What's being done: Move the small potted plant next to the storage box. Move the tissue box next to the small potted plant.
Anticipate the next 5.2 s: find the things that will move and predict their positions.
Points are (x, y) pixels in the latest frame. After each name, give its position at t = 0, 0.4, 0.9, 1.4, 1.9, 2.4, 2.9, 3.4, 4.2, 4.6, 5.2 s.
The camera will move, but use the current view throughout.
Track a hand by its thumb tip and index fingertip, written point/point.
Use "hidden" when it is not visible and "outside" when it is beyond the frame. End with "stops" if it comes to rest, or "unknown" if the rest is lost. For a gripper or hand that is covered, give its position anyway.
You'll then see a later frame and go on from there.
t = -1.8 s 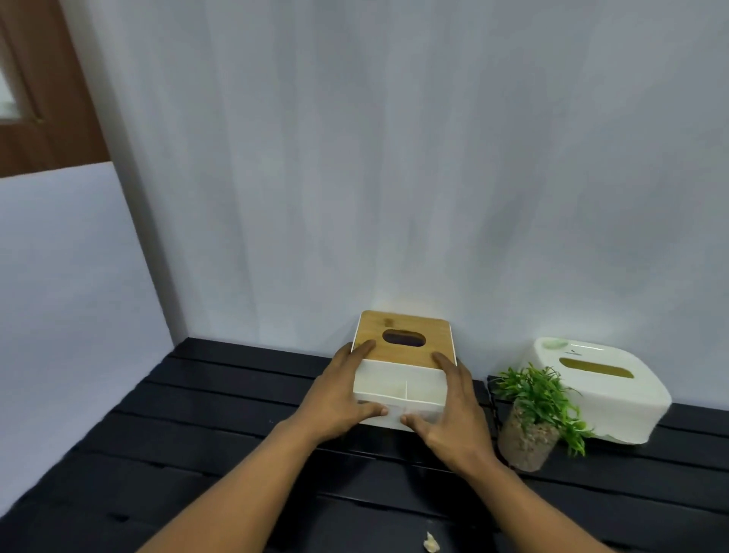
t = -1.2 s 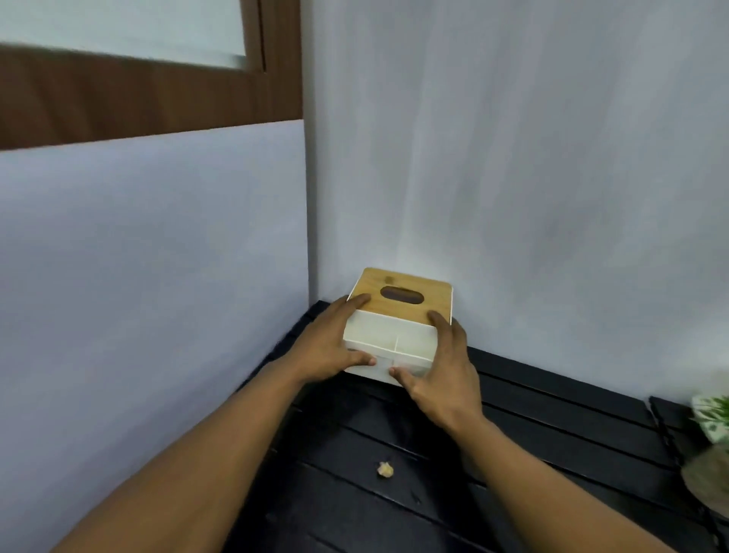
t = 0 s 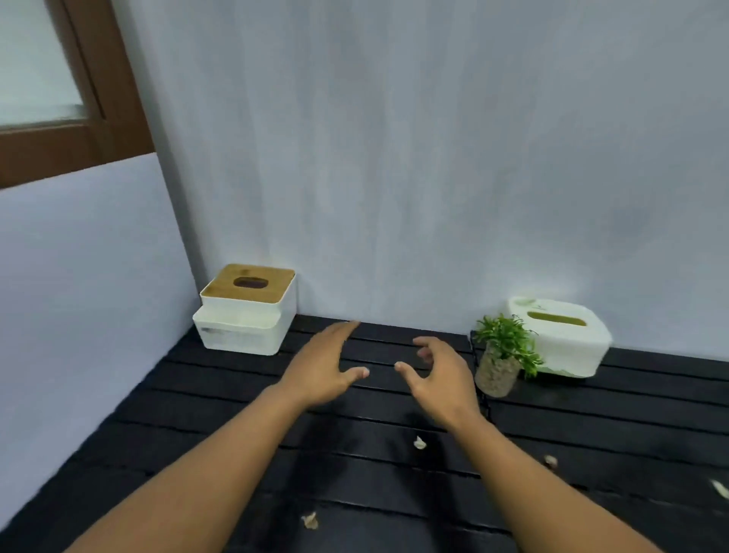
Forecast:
small potted plant: (502, 356) (497, 355) (471, 348) (354, 332) (327, 325) stops
rounded white tissue box: (560, 336) (560, 336) (560, 336) (560, 336) (560, 336) (560, 336) (534, 335) (535, 334) (412, 320) (402, 324) (404, 323)
left hand: (370, 367)/(357, 316) (418, 398)/(403, 361) (373, 389)/(360, 358) (318, 391)/(294, 354) (314, 391)/(292, 356) (339, 379)/(324, 370) (521, 350)/(500, 316) (541, 353)/(518, 307) (396, 339)/(379, 299) (384, 345)/(367, 303) (389, 346)/(361, 308)
right hand: (397, 361)/(413, 340) (491, 389)/(520, 380) (462, 376)/(484, 357) (339, 362)/(361, 337) (307, 357)/(335, 331) (400, 359)/(403, 340) (563, 351)/(612, 310) (568, 366)/(607, 322) (444, 353)/(467, 304) (427, 356)/(449, 310) (429, 355)/(452, 305)

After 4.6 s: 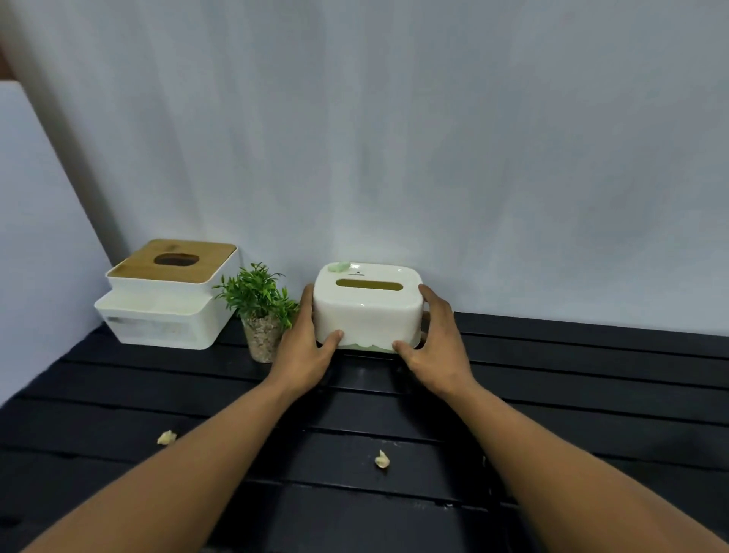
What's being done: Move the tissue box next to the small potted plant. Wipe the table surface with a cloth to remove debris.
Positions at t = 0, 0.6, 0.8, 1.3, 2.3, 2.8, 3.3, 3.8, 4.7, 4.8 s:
left hand: (340, 331)/(317, 280) (346, 332)/(312, 286) (352, 342)/(304, 296) (574, 388)/(504, 303) outside outside outside outside outside/(709, 546) outside/(721, 531)
right hand: (394, 344)/(421, 285) (396, 342)/(424, 279) (409, 331)/(445, 273) (686, 373)/(711, 295) outside outside outside outside outside outside

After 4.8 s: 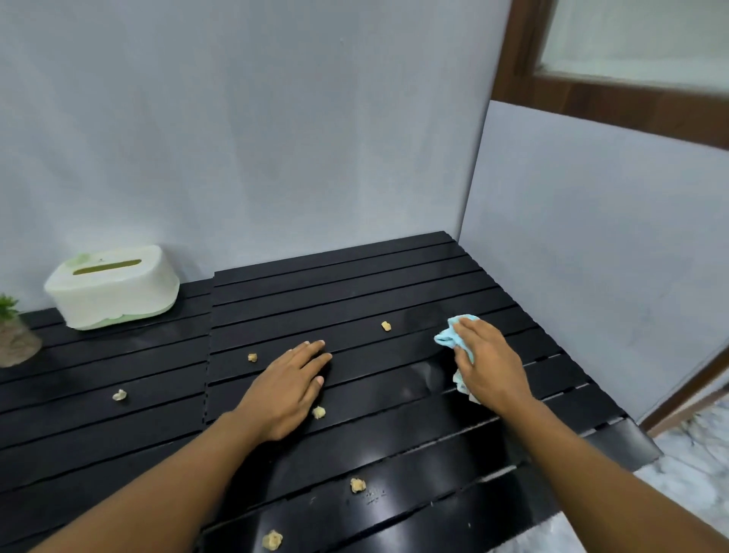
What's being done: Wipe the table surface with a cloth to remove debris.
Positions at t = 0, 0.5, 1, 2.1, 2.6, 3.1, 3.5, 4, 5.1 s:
light blue cloth: (458, 336) (456, 343) (434, 308) (355, 367) (479, 337) (429, 285) (370, 270) (287, 293) (230, 302)
yellowish debris crumb: (386, 326) (386, 326) (386, 326) (324, 373) stops
left hand: (324, 374)/(329, 346) (338, 358)/(346, 337) (322, 350)/(323, 328) (295, 377)/(297, 349) (315, 366)/(319, 339) (329, 330)/(336, 308) (315, 322)/(319, 306) (240, 324)/(253, 314) (207, 349)/(207, 332)
right hand: (457, 347)/(454, 320) (445, 355)/(440, 337) (431, 313)/(427, 304) (359, 378)/(343, 359) (483, 329)/(470, 328) (426, 297)/(423, 292) (373, 278)/(366, 272) (295, 308)/(283, 296) (243, 298)/(229, 288)

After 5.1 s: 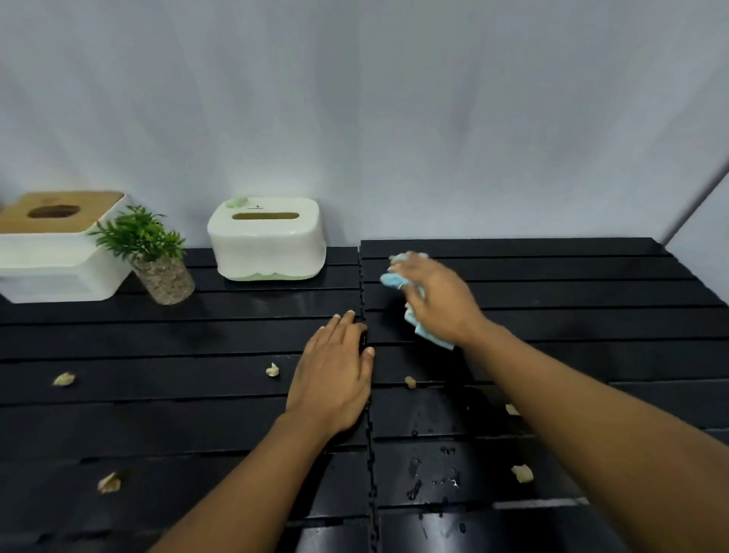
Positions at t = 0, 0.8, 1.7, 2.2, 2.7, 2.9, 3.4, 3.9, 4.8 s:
light blue cloth: (410, 292) (459, 359) (609, 381) (538, 421) (511, 370) (444, 419) (461, 340) (449, 394) (590, 449)
yellowish debris crumb: (513, 409) (513, 409) (513, 409) (547, 490) outside stops
small brown debris crumb: (410, 382) (410, 382) (410, 382) (410, 382) (410, 382) (403, 432) (361, 464) stops
left hand: (370, 342)/(366, 318) (377, 391)/(378, 351) (395, 426)/(387, 373) (388, 417)/(387, 373) (384, 418)/(384, 373) (381, 417)/(383, 373) (356, 440)/(356, 379) (350, 430)/(353, 379) (358, 474)/(355, 416)
right hand: (408, 284)/(391, 268) (456, 342)/(424, 323) (588, 399)/(583, 382) (525, 446)/(513, 430) (500, 390)/(487, 369) (438, 446)/(417, 423) (457, 356)/(440, 336) (447, 389)/(429, 370) (589, 438)/(562, 411)

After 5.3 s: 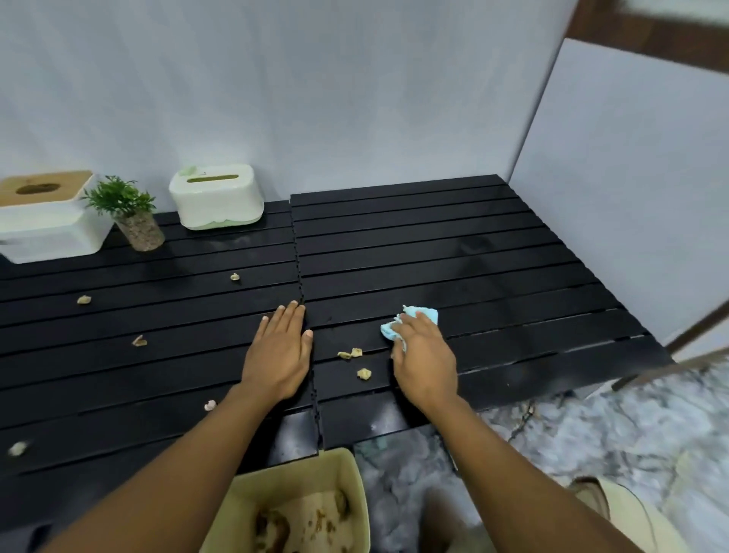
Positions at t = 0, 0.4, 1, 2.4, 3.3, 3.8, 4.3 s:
light blue cloth: (408, 325) (405, 311) (352, 335) (253, 345) (309, 277) (246, 321) (355, 328)
pale debris crumb: (357, 352) (357, 352) (329, 364) (265, 401) stops
tan debris crumb: (424, 349) (424, 349) (333, 376) (276, 405) stops
tan debris crumb: (363, 374) (363, 374) (339, 384) (289, 418) stops
left hand: (308, 328)/(300, 302) (291, 349)/(286, 315) (281, 370)/(280, 338) (190, 411)/(184, 366) (165, 394)/(179, 365) (167, 388)/(175, 363) (177, 390)/(182, 361)
right hand: (400, 335)/(394, 322) (402, 317)/(390, 305) (350, 348)/(338, 331) (253, 348)/(238, 334) (304, 286)/(297, 273) (250, 336)/(234, 330) (351, 347)/(342, 330)

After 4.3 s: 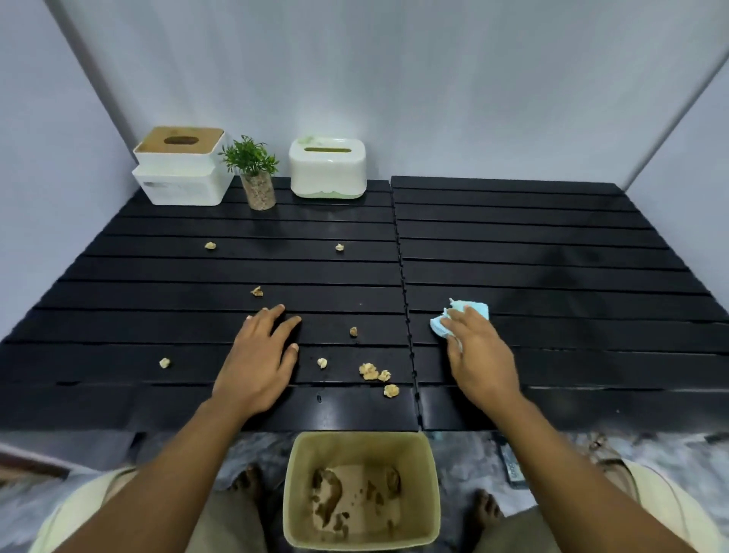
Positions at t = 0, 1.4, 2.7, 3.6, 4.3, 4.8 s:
light blue cloth: (459, 318) (380, 209) (249, 215) (147, 229) (142, 238) (271, 267)
pale debris crumb: (211, 245) (211, 245) (211, 245) (211, 245) (211, 245) (290, 269)
left hand: (294, 342)/(294, 317) (315, 259)/(312, 239) (250, 222)/(259, 209) (160, 236)/(156, 210) (151, 241)/(157, 222) (272, 270)/(288, 254)
right hand: (453, 336)/(444, 318) (376, 218)/(369, 210) (348, 223)/(340, 223) (288, 235)/(286, 222) (271, 250)/(272, 228) (341, 237)/(338, 221)

